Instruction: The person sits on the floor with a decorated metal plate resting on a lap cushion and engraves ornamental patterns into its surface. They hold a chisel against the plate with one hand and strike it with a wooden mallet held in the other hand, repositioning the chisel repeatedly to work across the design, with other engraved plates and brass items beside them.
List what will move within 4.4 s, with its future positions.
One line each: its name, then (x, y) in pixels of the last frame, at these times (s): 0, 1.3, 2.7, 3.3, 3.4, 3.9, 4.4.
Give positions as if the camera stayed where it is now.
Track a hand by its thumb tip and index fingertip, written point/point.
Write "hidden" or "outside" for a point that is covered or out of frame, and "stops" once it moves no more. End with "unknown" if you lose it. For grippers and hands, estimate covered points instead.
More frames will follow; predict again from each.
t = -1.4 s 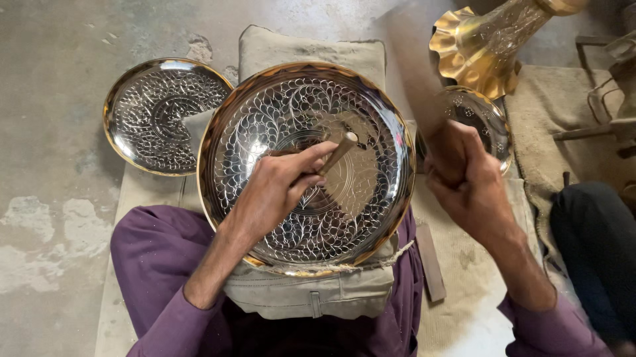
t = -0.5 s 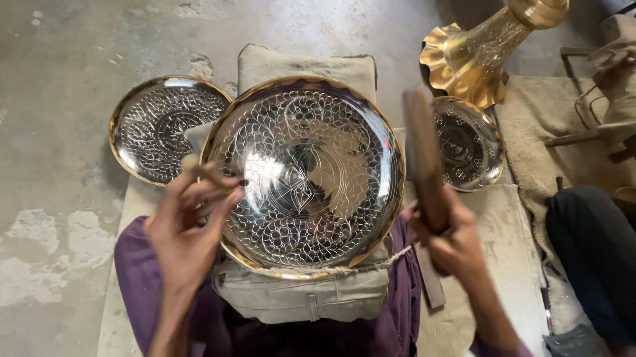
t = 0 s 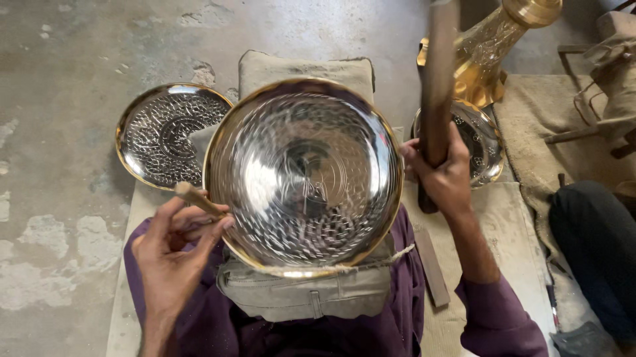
small engraving chisel: (202, 202) (300, 155) (321, 153) (319, 153) (318, 153) (317, 156) (320, 160)
wooden mallet stick: (436, 104) (470, 181) (384, 112) (370, 117) (385, 103) (367, 114) (361, 137)
left hand: (223, 219)/(201, 189) (306, 178)/(298, 142) (312, 176)/(318, 143) (312, 177)/(315, 142) (312, 178)/(314, 142) (312, 181)/(314, 146) (315, 180)/(321, 150)
right hand: (404, 153)/(420, 137) (406, 219)/(426, 210) (430, 168)/(418, 118) (421, 159)/(414, 105) (417, 165)/(406, 113) (410, 161)/(394, 112) (416, 172)/(403, 117)

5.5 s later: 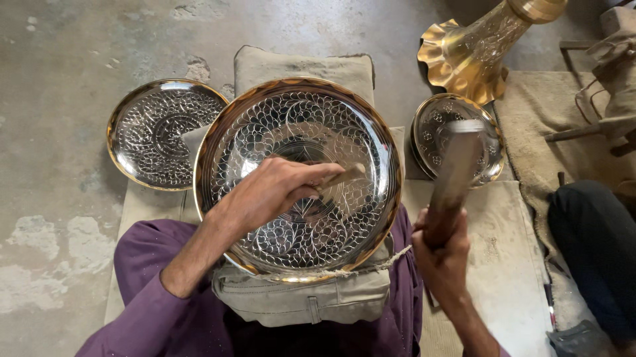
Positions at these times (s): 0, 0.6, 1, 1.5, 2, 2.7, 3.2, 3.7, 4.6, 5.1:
small engraving chisel: (340, 178) (347, 186) (344, 183) (343, 187) (333, 169) (291, 159) (282, 163) (286, 163) (320, 158) (321, 154)
wooden mallet stick: (450, 188) (405, 225) (414, 212) (399, 205) (403, 172) (370, 112) (354, 110) (342, 92) (398, 105) (376, 126)
left hand: (316, 193)/(344, 170) (319, 196)/(348, 187) (313, 198)/(347, 179) (316, 194)/(348, 183) (312, 190)/(332, 164) (299, 179)/(292, 150) (300, 178)/(282, 156) (303, 180)/(283, 155) (311, 181)/(319, 144) (313, 179)/(321, 142)
right hand: (418, 232)/(426, 210) (409, 257)/(425, 235) (415, 246)/(432, 222) (414, 239)/(428, 217) (432, 217)/(442, 182) (412, 140)/(391, 105) (411, 135)/(379, 92) (414, 127)/(389, 82) (433, 164)/(429, 118) (421, 157)/(418, 119)

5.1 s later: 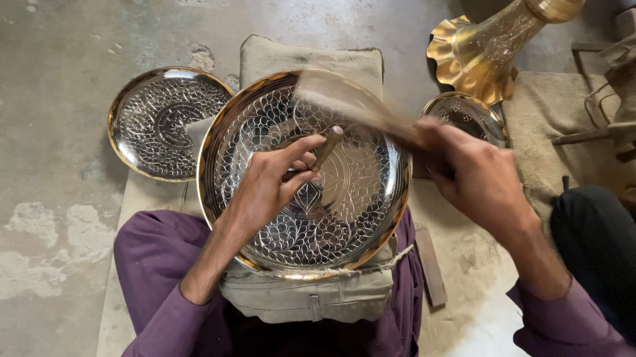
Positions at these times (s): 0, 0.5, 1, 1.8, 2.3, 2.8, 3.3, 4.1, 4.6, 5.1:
small engraving chisel: (325, 150) (330, 154) (312, 143) (317, 148) (316, 149) (311, 150) (306, 153) (293, 160) (297, 161) (299, 157)
wooden mallet stick: (383, 123) (384, 136) (406, 117) (386, 118) (390, 117) (385, 120) (380, 122) (380, 119) (387, 125) (364, 118)
left hand: (316, 174)/(326, 138) (319, 178)/(331, 144) (314, 167)/(310, 134) (314, 171)/(316, 136) (311, 168)/(312, 137) (310, 168)/(309, 139) (306, 168)/(302, 141) (307, 177)/(293, 151) (314, 182)/(293, 152) (311, 178)/(294, 146)
right hand: (428, 157)/(427, 117) (433, 171)/(435, 136) (423, 168)/(433, 124) (432, 144)/(421, 97) (427, 140)/(413, 95) (419, 133)/(398, 93) (413, 131)/(391, 94) (389, 120)/(365, 91) (393, 132)/(370, 104) (407, 133)/(380, 93)

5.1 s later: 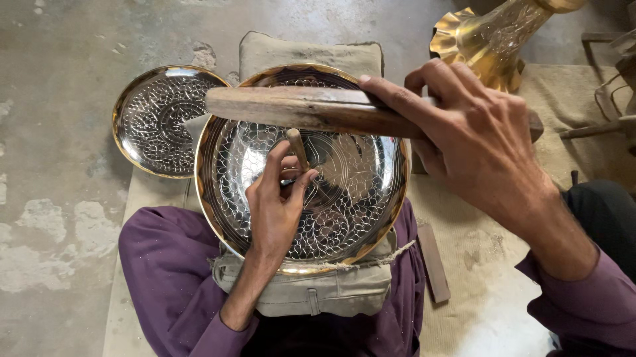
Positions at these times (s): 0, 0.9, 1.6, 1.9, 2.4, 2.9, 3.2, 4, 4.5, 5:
small engraving chisel: (299, 153) (330, 151) (358, 181) (361, 179) (361, 190) (362, 184) (356, 169) (316, 141) (314, 144) (307, 144)
wooden mallet stick: (363, 112) (400, 108) (415, 198) (416, 208) (432, 206) (449, 211) (417, 191) (403, 102) (380, 101) (376, 105)
left hand: (311, 173)/(294, 142) (320, 172)/(328, 141) (332, 190)/(363, 179) (338, 186)/(363, 179) (331, 195)/(359, 186) (334, 188)/(366, 179) (323, 180)/(355, 164) (316, 167)/(313, 130) (313, 163)/(309, 134) (312, 163)/(305, 136)
right hand: (406, 126)/(378, 87) (440, 162)/(429, 119) (426, 230)/(437, 208) (421, 239)/(433, 219) (420, 233)/(431, 218) (421, 232)/(432, 216) (431, 215)/(436, 193) (438, 150)/(442, 93) (427, 132)/(420, 79) (420, 122)/(400, 76)

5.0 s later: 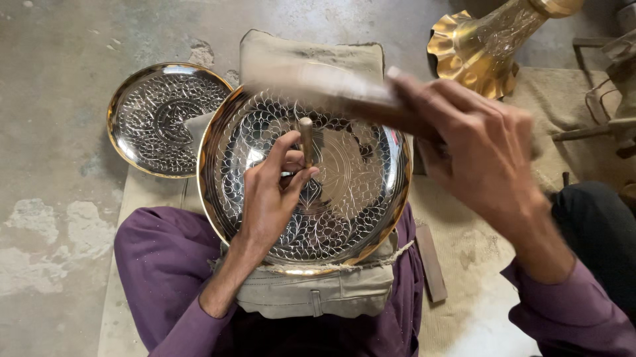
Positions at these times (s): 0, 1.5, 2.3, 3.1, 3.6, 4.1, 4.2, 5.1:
small engraving chisel: (307, 145) (315, 154) (304, 150) (292, 162) (283, 168) (288, 166) (291, 162) (298, 164)
wooden mallet stick: (378, 106) (389, 104) (370, 100) (380, 122) (374, 120) (385, 123) (360, 114) (386, 132)
left hand: (312, 163)/(305, 136) (310, 176)/(313, 142) (305, 174)/(302, 143) (302, 180)/(289, 154) (299, 181)/(277, 159) (301, 180)/(282, 156) (304, 182)/(288, 155) (305, 183)/(293, 155)
right hand: (422, 124)/(403, 78) (439, 158)/(433, 98) (417, 137)/(387, 98) (405, 124)/(368, 88) (382, 121)/(341, 95) (394, 127)/(358, 100) (399, 125)/(369, 83) (401, 138)/(375, 103)

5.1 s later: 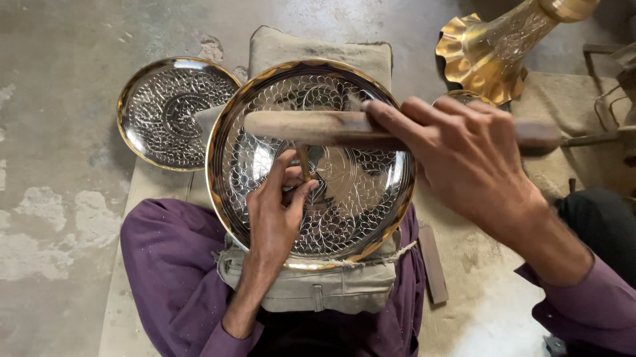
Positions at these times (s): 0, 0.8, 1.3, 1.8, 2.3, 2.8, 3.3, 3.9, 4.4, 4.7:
small engraving chisel: (303, 161) (315, 147) (324, 151) (328, 156) (341, 161) (354, 173) (351, 169) (344, 167) (343, 168) (338, 168)
wooden mallet stick: (393, 131) (422, 103) (397, 124) (373, 135) (388, 144) (399, 164) (401, 156) (440, 136) (439, 131) (377, 149)
left hand: (310, 180)/(299, 152) (318, 168)/(314, 138) (322, 175)/(322, 141) (323, 174)/(327, 142) (329, 184)/(342, 146) (332, 190)/(359, 168) (329, 191)/(354, 159) (326, 191)/(346, 158) (325, 192)/(343, 156) (323, 189)/(340, 160)
right hand: (407, 137)/(383, 101) (442, 172)/(462, 116) (439, 183)/(442, 134) (438, 175)/(434, 127) (437, 194)/(445, 152) (428, 219)/(443, 188) (434, 213)/(444, 180) (428, 205)/(439, 172) (432, 204)/(439, 165) (431, 193)/(435, 161)

